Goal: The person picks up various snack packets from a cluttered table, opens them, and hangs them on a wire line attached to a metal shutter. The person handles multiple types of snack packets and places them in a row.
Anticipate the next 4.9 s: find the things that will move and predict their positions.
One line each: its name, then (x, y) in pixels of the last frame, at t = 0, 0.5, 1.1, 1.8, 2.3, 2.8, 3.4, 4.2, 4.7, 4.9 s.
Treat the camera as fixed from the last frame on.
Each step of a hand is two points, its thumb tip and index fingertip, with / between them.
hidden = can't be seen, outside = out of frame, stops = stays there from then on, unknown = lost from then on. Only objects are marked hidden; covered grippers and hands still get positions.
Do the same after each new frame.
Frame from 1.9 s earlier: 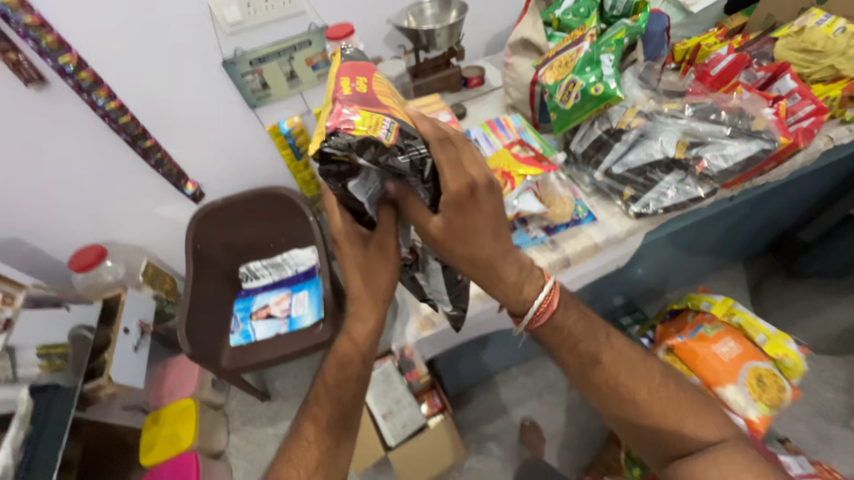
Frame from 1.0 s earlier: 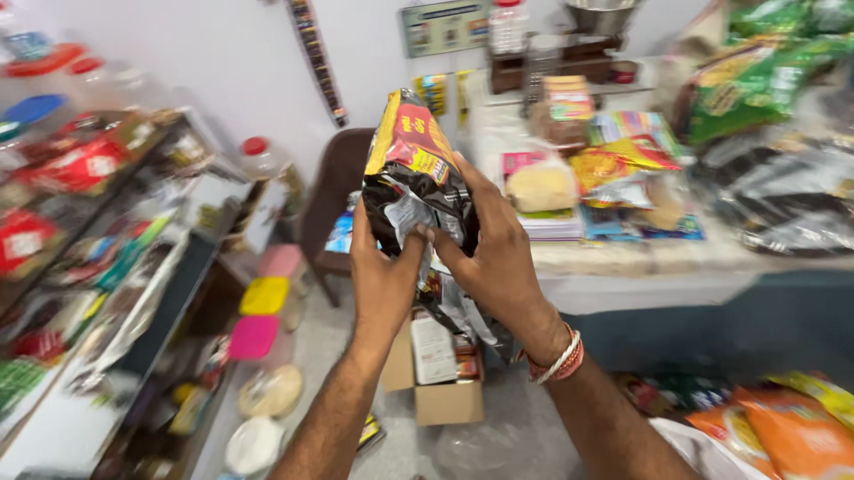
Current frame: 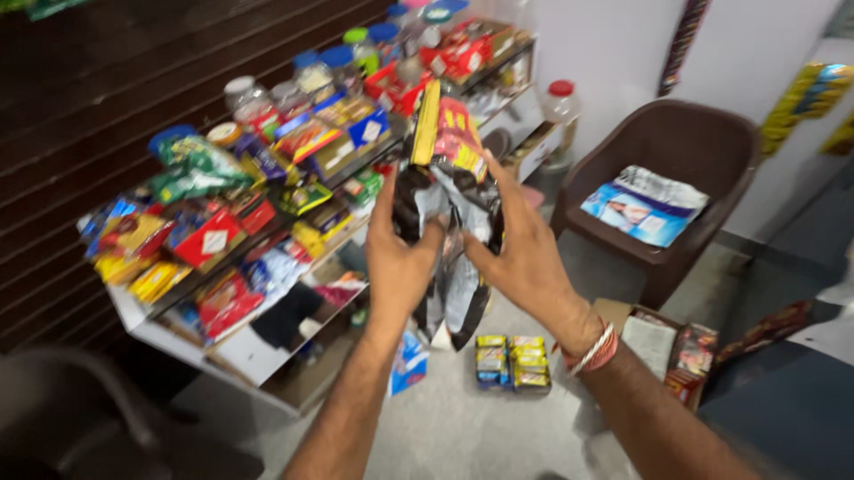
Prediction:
strip of black chips packets: (448, 193) (341, 123) outside outside outside outside outside outside outside outside
left hand: (437, 218)/(402, 167) (327, 157)/(288, 105) (199, 15)/outside outside outside outside outside outside outside outside
right hand: (467, 238)/(493, 152) (374, 166)/(376, 94) (328, 18)/outside outside outside outside outside outside outside outside

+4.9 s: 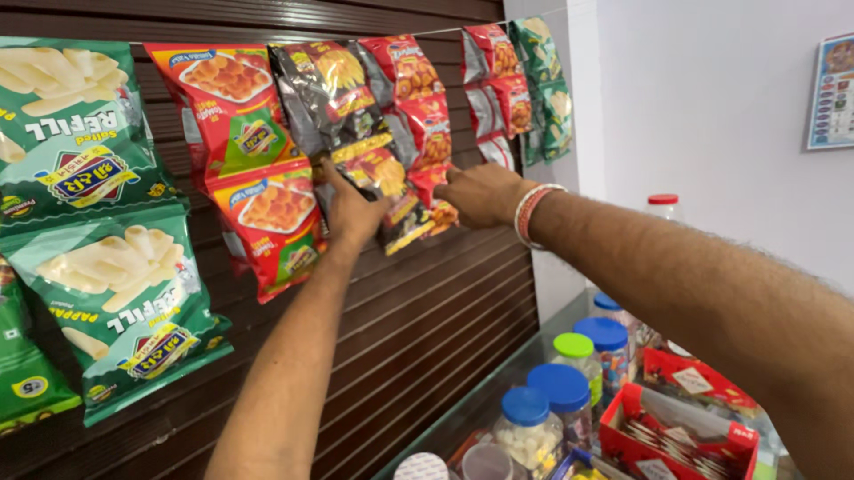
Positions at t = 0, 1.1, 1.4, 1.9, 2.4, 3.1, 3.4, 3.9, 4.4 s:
strip of black chips packets: (350, 140) (355, 139) (363, 118) (339, 86) (332, 93) (361, 138) (355, 132) (364, 138) (351, 146)
left hand: (390, 201)/(319, 163) (335, 184)/(329, 168) (355, 209)/(320, 197) (377, 202)/(349, 191) (358, 193)/(337, 180) (361, 249)/(368, 256) (365, 250)/(374, 260) (370, 256)/(379, 267) (389, 264)/(383, 263)
right hand: (462, 217)/(442, 197) (398, 198)/(406, 208) (418, 121)/(411, 128) outside outside (426, 209)/(426, 211) (418, 234)/(413, 232) (421, 238)/(412, 243) (425, 267)/(424, 265)

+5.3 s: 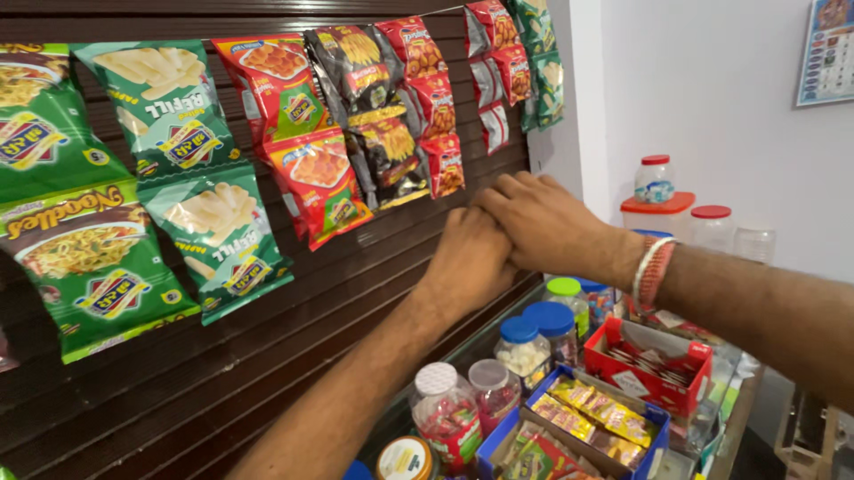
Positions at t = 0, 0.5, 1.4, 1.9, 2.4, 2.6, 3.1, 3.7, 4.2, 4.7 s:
left hand: (511, 259)/(513, 236) (587, 324)/(580, 287) unknown
right hand: (510, 243)/(477, 203) (586, 305)/(548, 234) unknown

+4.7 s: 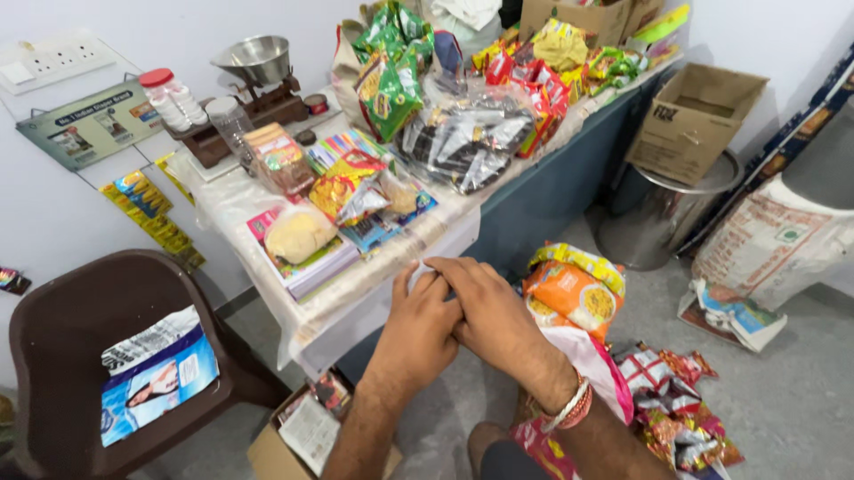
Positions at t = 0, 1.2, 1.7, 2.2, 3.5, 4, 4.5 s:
strip of green noodle snack packets: (391, 69) (391, 69) (391, 69) (391, 69) (386, 54) (420, 5) outside
left hand: (454, 330)/(466, 308) (429, 119)/(436, 109) (390, 110)/(394, 93) (365, 99)/(377, 71) (380, 70)/(358, 66) (383, 19)/outside outside
right hand: (456, 313)/(431, 259) (431, 109)/(421, 67) (392, 94)/(380, 55) (385, 69)/(383, 41) (402, 48)/(405, 42) outside unknown

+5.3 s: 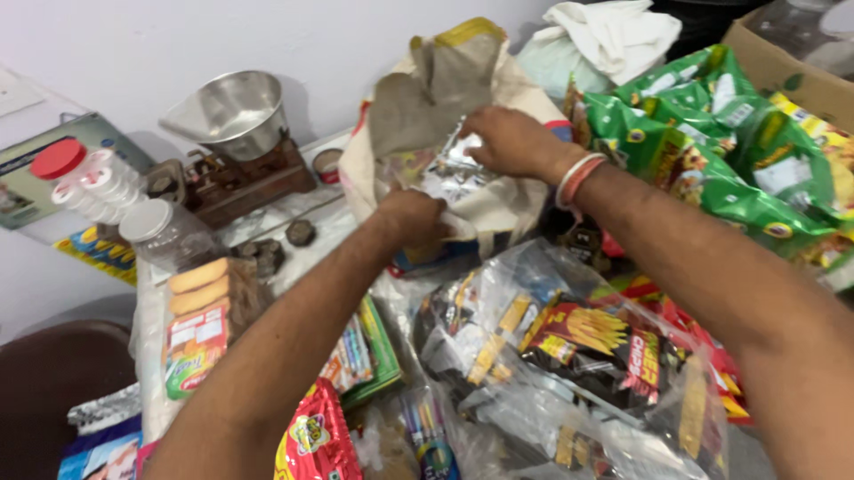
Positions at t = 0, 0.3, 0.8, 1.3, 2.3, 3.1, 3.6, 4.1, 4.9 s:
cream cloth tote bag: (451, 153) (440, 165) (450, 162) (456, 167) (453, 171) (466, 175) (471, 177) (457, 201) (528, 189)
white plastic bag of yellow snack packets: (404, 171) (404, 171) (404, 171) (404, 171) (399, 177) (378, 171) (379, 178) (410, 161) (411, 182)
left hand: (444, 235)/(433, 218) (426, 245)/(426, 231) (427, 254)/(416, 225) (383, 204)/(380, 197) (367, 216)/(365, 209) (364, 200)/(363, 197) (363, 221)/(349, 181) (370, 234)/(343, 190) (425, 178)/(432, 178)
right hand: (475, 153)/(470, 135) (501, 170)/(517, 148) (520, 177)/(530, 127) (451, 198)/(448, 168) (476, 173)/(479, 144) (380, 217)/(386, 210) (390, 220)/(396, 215) (441, 139)/(443, 137) (447, 131)/(460, 125)

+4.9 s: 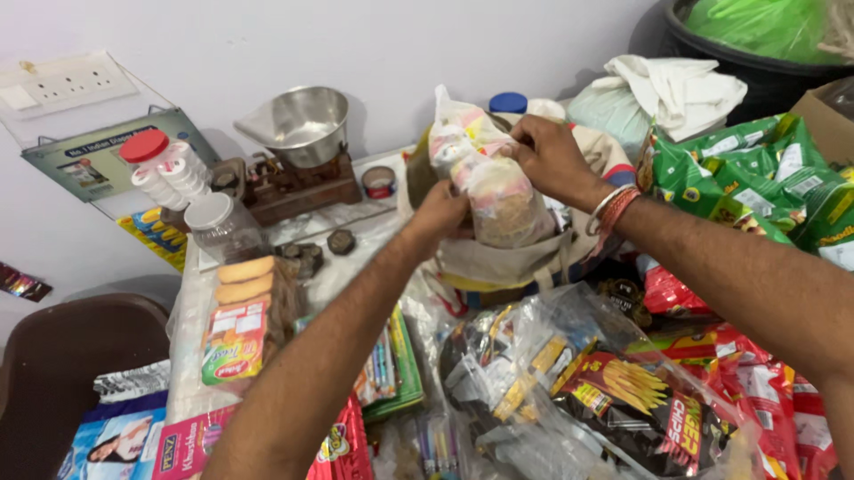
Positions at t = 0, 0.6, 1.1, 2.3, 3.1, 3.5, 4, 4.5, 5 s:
cream cloth tote bag: (527, 227) (527, 227) (527, 227) (527, 227) (527, 227) (527, 227) (527, 227) (527, 227) (563, 204)
white plastic bag of yellow snack packets: (487, 180) (479, 126) (435, 241) (437, 264) (437, 275) (432, 261) (436, 259) (438, 285) (436, 268)
left hand: (478, 188)/(482, 189) (465, 106)/(418, 65) (388, 229)/(399, 198) (361, 265)/(350, 253) (400, 324)/(402, 303) (385, 310)/(380, 296) (375, 300)/(366, 289) (356, 280)/(343, 262) (346, 294)/(339, 284)
right hand: (507, 146)/(520, 143) (505, 66)/(506, 65) (452, 203)/(453, 177) (480, 203)/(486, 198) (459, 236)/(420, 197) (485, 288)/(446, 225) (423, 304)/(403, 290) (386, 237)/(383, 236) (502, 140)/(507, 133)

